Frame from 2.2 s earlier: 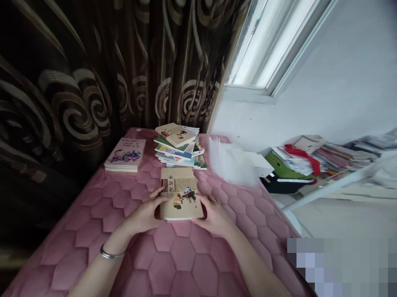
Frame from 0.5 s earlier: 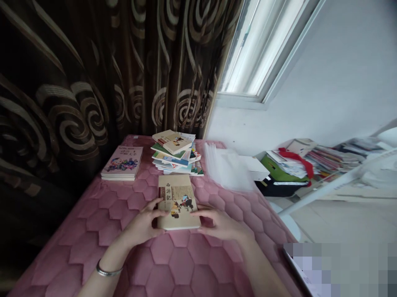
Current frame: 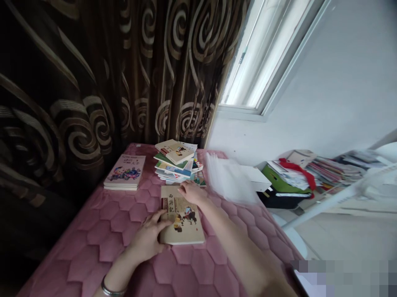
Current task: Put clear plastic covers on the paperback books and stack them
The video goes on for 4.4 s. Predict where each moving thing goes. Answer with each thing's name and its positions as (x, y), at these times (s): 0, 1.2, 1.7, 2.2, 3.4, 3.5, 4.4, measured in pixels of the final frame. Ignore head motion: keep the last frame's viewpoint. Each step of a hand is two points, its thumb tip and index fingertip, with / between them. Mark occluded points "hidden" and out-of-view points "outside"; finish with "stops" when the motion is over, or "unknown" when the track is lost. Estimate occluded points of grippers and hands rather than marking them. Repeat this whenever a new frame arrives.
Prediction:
beige illustrated paperback book: (181, 213) (182, 203) stops
left hand: (164, 248)/(173, 224) (167, 220)/(167, 208) (168, 218)/(170, 212) (162, 218)/(165, 214) (171, 219)/(173, 218) (170, 219)/(172, 218) (153, 218)/(161, 213)
right hand: (179, 189)/(181, 188) (207, 203)/(207, 209) (173, 222)/(176, 220) (197, 220)/(196, 219) (174, 221)/(177, 220) (177, 220)/(177, 220) (211, 220)/(204, 218)

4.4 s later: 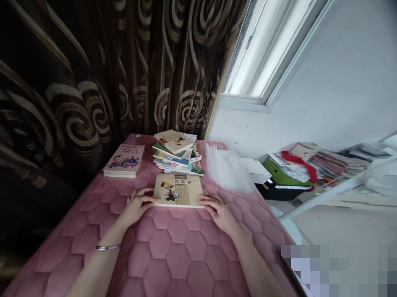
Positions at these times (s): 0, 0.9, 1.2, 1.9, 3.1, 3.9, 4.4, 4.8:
left hand: (150, 203)/(158, 199) (155, 209)/(157, 201) (157, 209)/(158, 202) (147, 199)/(152, 194) (166, 214)/(169, 205) (158, 221)/(161, 216) (162, 224)/(165, 213) (171, 222)/(170, 207)
right hand: (206, 205)/(199, 203) (207, 189)/(201, 185) (194, 176)/(195, 178) (197, 185)/(198, 189) (197, 206)/(192, 197) (192, 222)/(186, 217) (192, 224)/(188, 218) (179, 222)/(183, 214)

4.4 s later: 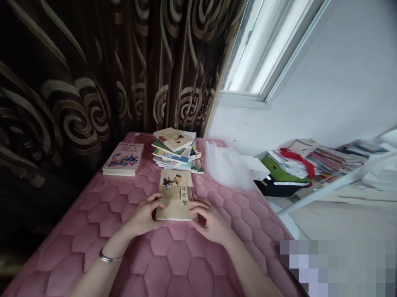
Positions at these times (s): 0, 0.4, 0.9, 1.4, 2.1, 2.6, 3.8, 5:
beige illustrated paperback book: (176, 194) (176, 194) (177, 194) (177, 193) (177, 198) (184, 201) (181, 188) (181, 189)
left hand: (163, 221)/(165, 210) (172, 219)/(170, 205) (156, 219)/(166, 207) (168, 223)/(170, 205) (161, 224)/(166, 207) (152, 201)/(156, 203) (162, 198)/(161, 186) (157, 202)/(166, 198)
right hand: (193, 220)/(188, 214) (179, 219)/(183, 211) (196, 219)/(186, 209) (188, 189)/(185, 183) (179, 173)/(182, 174) (209, 192)/(209, 199) (208, 193)/(206, 194) (206, 203)/(198, 199)

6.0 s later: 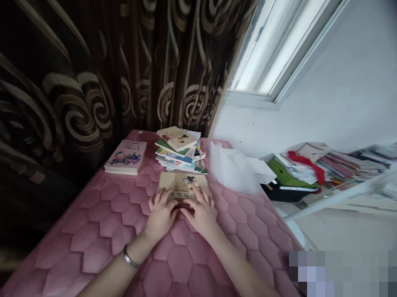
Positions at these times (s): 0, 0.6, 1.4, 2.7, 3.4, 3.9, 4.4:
beige illustrated paperback book: (183, 190) (184, 190) (182, 191) (172, 208) (175, 201) (176, 195) (181, 203)
left hand: (175, 207)/(179, 205) (161, 204)/(170, 201) (153, 201)/(157, 186) (159, 201)/(159, 199) (160, 194)/(162, 198) (161, 198)/(160, 188) (158, 202)/(165, 197)
right hand: (184, 207)/(184, 203) (203, 206)/(196, 199) (211, 208)/(203, 202) (187, 207)/(189, 213) unknown

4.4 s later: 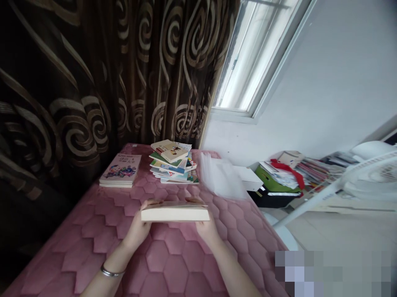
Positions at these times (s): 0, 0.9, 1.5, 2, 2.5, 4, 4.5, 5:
beige illustrated paperback book: (176, 212) (175, 195) (176, 193) (177, 188) (177, 203) (122, 165) (119, 168) (119, 167)
left hand: (154, 212)/(161, 206) (163, 204)/(159, 198) (162, 195)/(160, 191) (163, 186)/(165, 188) (165, 204)/(163, 203) (107, 171)/(110, 167) (103, 182)/(103, 173) (104, 183)/(103, 174)
right hand: (192, 213)/(187, 204) (191, 204)/(189, 198) (191, 200)/(189, 195) (193, 183)/(190, 187) (190, 197)/(189, 203) (131, 169)/(132, 170) unknown

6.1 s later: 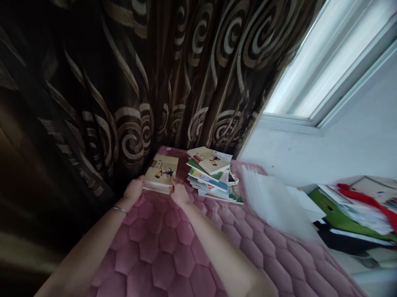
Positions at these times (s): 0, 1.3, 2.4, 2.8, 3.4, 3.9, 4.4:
clear plastic book cover: hidden (282, 200) (230, 236) (223, 239) (215, 233) (204, 233) (209, 243)
left hand: (144, 183)/(144, 179) (206, 242)/(207, 227) (194, 226)/(199, 221) (199, 232)/(203, 225) (195, 224)/(191, 220) (176, 219)/(179, 216) unknown
right hand: (171, 187)/(168, 176) (277, 231)/(271, 223) (217, 272)/(211, 275) (247, 240)/(248, 236) (216, 272)/(206, 255) (234, 239)/(235, 223) (264, 250)/(252, 237)

